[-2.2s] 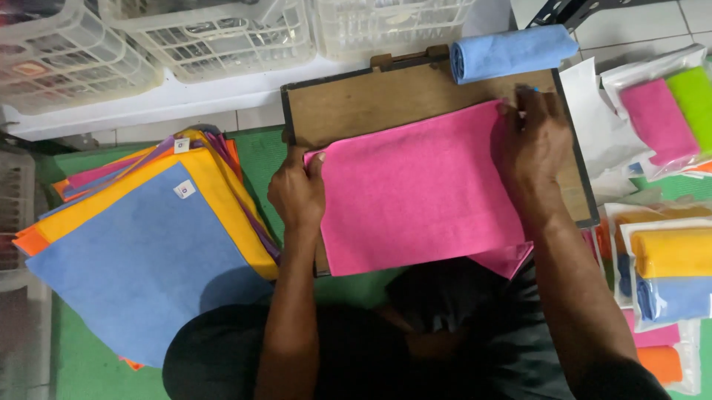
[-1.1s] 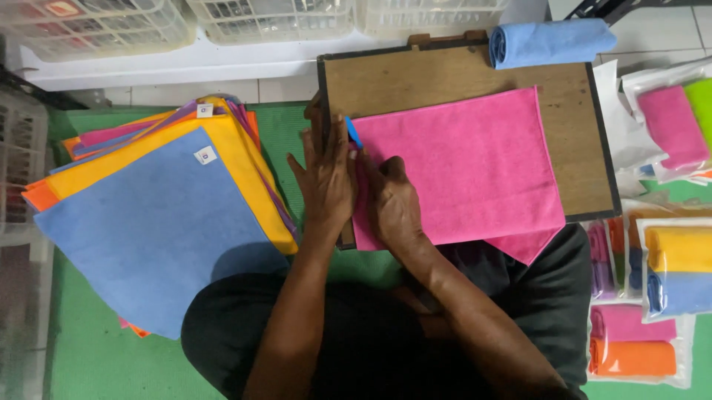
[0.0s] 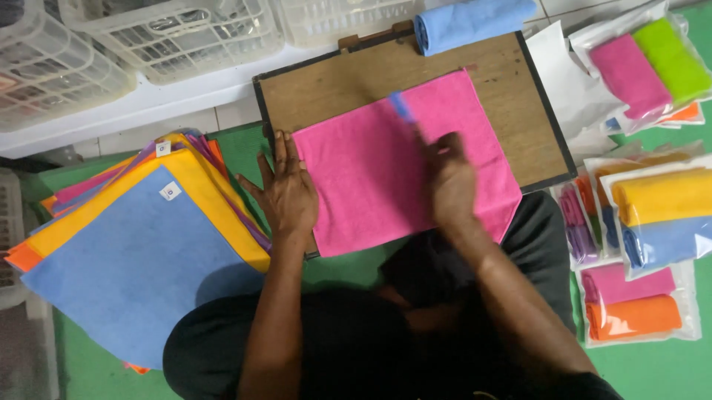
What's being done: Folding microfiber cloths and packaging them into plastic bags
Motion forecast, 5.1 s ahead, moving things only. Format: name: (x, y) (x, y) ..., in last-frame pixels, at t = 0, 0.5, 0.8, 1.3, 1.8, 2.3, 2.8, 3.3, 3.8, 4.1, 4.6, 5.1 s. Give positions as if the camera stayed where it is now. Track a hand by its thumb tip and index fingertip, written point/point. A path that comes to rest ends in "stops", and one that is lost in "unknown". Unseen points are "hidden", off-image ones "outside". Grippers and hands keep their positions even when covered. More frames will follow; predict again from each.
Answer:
pink microfiber cloth: (400, 167) (402, 168) (400, 172) (411, 140) (412, 132) (413, 145) (412, 142) (411, 151) (409, 152) (416, 157) (409, 146) (407, 129)
blue brush with black bristles: (413, 126) (528, 105) (479, 105) (500, 32) (380, 129) (361, 162) (384, 166) (444, 171) (566, 144) (499, 89) (491, 51) (385, 174)
left hand: (300, 169)/(288, 138) (307, 159)/(297, 133) (307, 152)/(298, 145) (292, 90)/(291, 75) (328, 151)/(319, 118) (328, 157)/(319, 124) (329, 157)/(318, 124) (347, 179)/(346, 144) (358, 177)/(354, 147) (315, 108)/(319, 80) (281, 73)/(297, 52) (363, 169)/(351, 136)
right hand: (424, 150)/(429, 151) (511, 131)/(524, 102) (477, 120)/(484, 118) (499, 51)/(513, 42) (414, 159)/(400, 145) (398, 187)/(383, 169) (415, 194)/(402, 179) (467, 199)/(462, 193) (561, 165)/(571, 139) (494, 100)/(507, 86) (494, 64)/(493, 65) (413, 196)/(399, 166)

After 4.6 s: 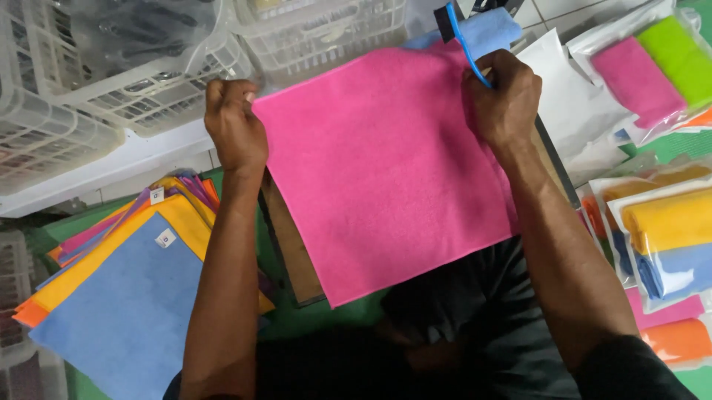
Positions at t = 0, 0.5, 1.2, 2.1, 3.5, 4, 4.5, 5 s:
pink microfiber cloth: (387, 172) (384, 153) (383, 158) (343, 150) (368, 162) (361, 157) (377, 164) (448, 385)
blue brush with black bristles: (469, 58) (362, 207) (465, 207) (312, 212) (505, 125) (525, 136) stops
left hand: (240, 110)/(253, 87) (340, 201)/(324, 167) (341, 213)/(322, 175) (329, 274)/(315, 237) (278, 197)/(269, 175) (317, 295)/(319, 262) (302, 282)/(303, 282) outside
right hand: (475, 72)/(474, 72) (394, 227)/(377, 196) (473, 235)/(479, 217) (350, 214)/(318, 207) (515, 136)/(520, 122) (534, 195)/(502, 176) (501, 189)/(496, 193) outside

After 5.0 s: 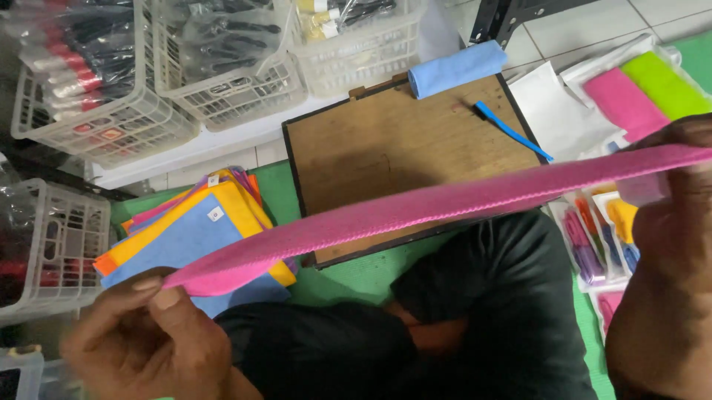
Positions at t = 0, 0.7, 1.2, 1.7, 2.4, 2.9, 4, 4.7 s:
pink microfiber cloth: (417, 209) (378, 172) (377, 178) (387, 181) (375, 183) (377, 178) (385, 176) (389, 173)
blue brush with black bristles: (514, 133) (514, 133) (514, 133) (492, 129) (382, 135) (321, 167) (337, 195) (396, 181)
left hand: (167, 285)/(140, 300) (280, 150)/(281, 144) (307, 170)/(306, 149) (308, 173)/(296, 151) (299, 175)/(287, 149) (301, 174)/(287, 148) (303, 172)/(291, 148) (305, 168)/(293, 145)
right hand: (675, 147)/(663, 131) (443, 87)/(439, 81) (439, 123)/(430, 105) (493, 143)/(496, 139) (393, 157)/(393, 155) (346, 184)/(340, 174) (365, 208)/(357, 196) (417, 208)/(407, 190)

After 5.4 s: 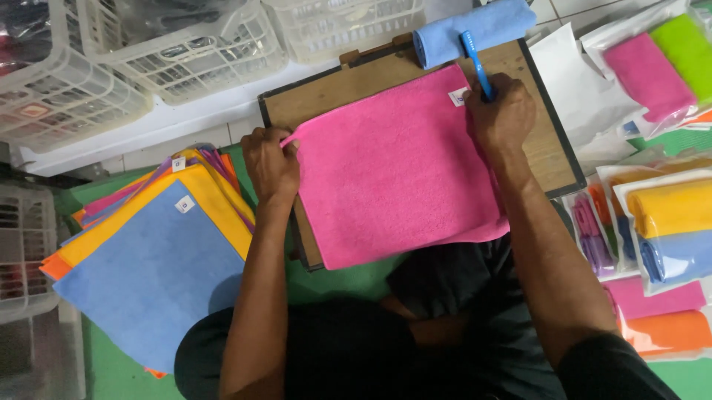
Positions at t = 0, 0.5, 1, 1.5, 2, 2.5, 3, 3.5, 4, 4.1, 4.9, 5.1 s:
pink microfiber cloth: (398, 172) (394, 138) (398, 130) (396, 141) (397, 138) (396, 141) (402, 142) (408, 142) (408, 142) (402, 141) (366, 139) (362, 139)
blue brush with black bristles: (482, 76) (502, 47) (377, 130) (530, 116) (551, 131) (506, 150) (451, 172) (430, 207) (489, 211) (548, 203) (331, 184) (297, 100)
left hand: (289, 149)/(289, 136) (277, 121)/(273, 111) (320, 157)/(312, 126) (326, 173)/(313, 141) (328, 173)/(314, 140) (327, 173)/(314, 140) (359, 203)/(346, 167) (362, 201)/(351, 165) (362, 201)/(347, 163) (359, 202)/(345, 164) (358, 243)/(349, 206) (353, 243)/(343, 207)
right hand: (473, 87)/(482, 91) (499, 57)/(503, 58) (400, 151)/(389, 118) (515, 145)/(529, 118) (533, 162)/(539, 136) (513, 177)/(513, 164) (476, 206)/(468, 184) (461, 234)/(450, 204) (516, 236)/(509, 205) (560, 226)/(560, 195) (349, 175)/(313, 174) (297, 97)/(284, 95)

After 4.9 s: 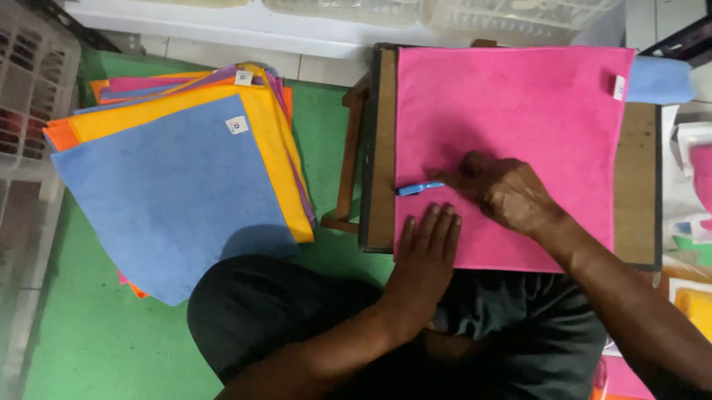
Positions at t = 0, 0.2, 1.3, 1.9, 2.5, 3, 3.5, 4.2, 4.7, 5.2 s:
pink microfiber cloth: (507, 156) (503, 153) (553, 170) (558, 217) (511, 171) (512, 164) (527, 174) (508, 169) (514, 174) (524, 174)
blue brush with black bristles: (434, 184) (427, 80) (666, 203) (666, 203) (666, 203) (666, 203) (666, 203) (610, 202) (685, 229) (672, 200)
left hand: (448, 258)/(455, 217) (443, 256)/(449, 216) (436, 263)/(448, 253) (416, 284)/(424, 284) (403, 123)/(411, 112) (396, 132)/(403, 94) (433, 191)/(437, 150) (452, 185)/(448, 144) (448, 185)/(448, 145) (535, 213)/(561, 203)
right hand: (472, 186)/(434, 171) (441, 79)/(426, 71) (598, 290)/(623, 248) (682, 288)/(672, 280) (608, 120)/(609, 109) (608, 137)/(623, 113) (610, 200)/(640, 172) (602, 227)/(607, 224) (681, 250)/(696, 227) (668, 215)/(706, 200)

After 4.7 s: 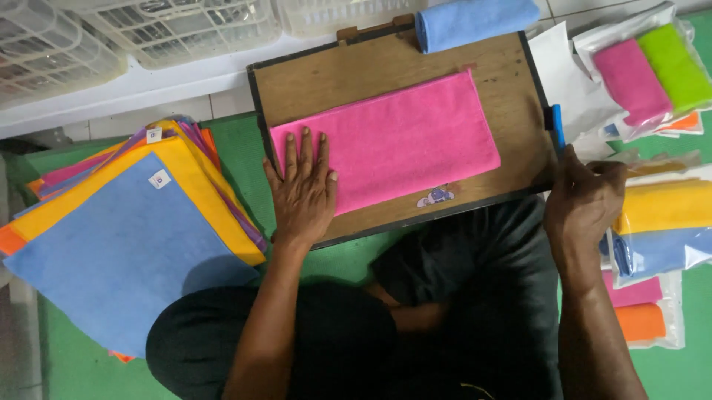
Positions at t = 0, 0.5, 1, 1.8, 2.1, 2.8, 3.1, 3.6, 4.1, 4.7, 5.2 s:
pink microfiber cloth: (389, 144) (398, 142) (386, 148) (362, 155) (363, 151) (363, 153) (350, 156) (356, 160) (351, 155) (339, 157) (353, 152)
blue brush with black bristles: (562, 144) (547, 121) (546, 128) stops
left hand: (335, 174)/(321, 137) (424, 174)/(442, 157) (479, 113)/(446, 113) (425, 118)/(406, 92) (423, 121)/(403, 77) (440, 100)/(408, 113) (410, 108)/(394, 100) (377, 118)/(372, 86) (344, 113)/(348, 95) (296, 139)/(287, 126) (295, 111)/(310, 102)
right hand: (556, 167)/(559, 141) (536, 138)/(559, 114) (473, 159)/(485, 148) (441, 180)/(451, 138) (452, 180)/(452, 141) (436, 174)/(459, 157) (419, 189)/(429, 154) (410, 193)/(400, 154) (357, 175)/(369, 122) (297, 220)/(316, 166) (352, 192)/(350, 166)

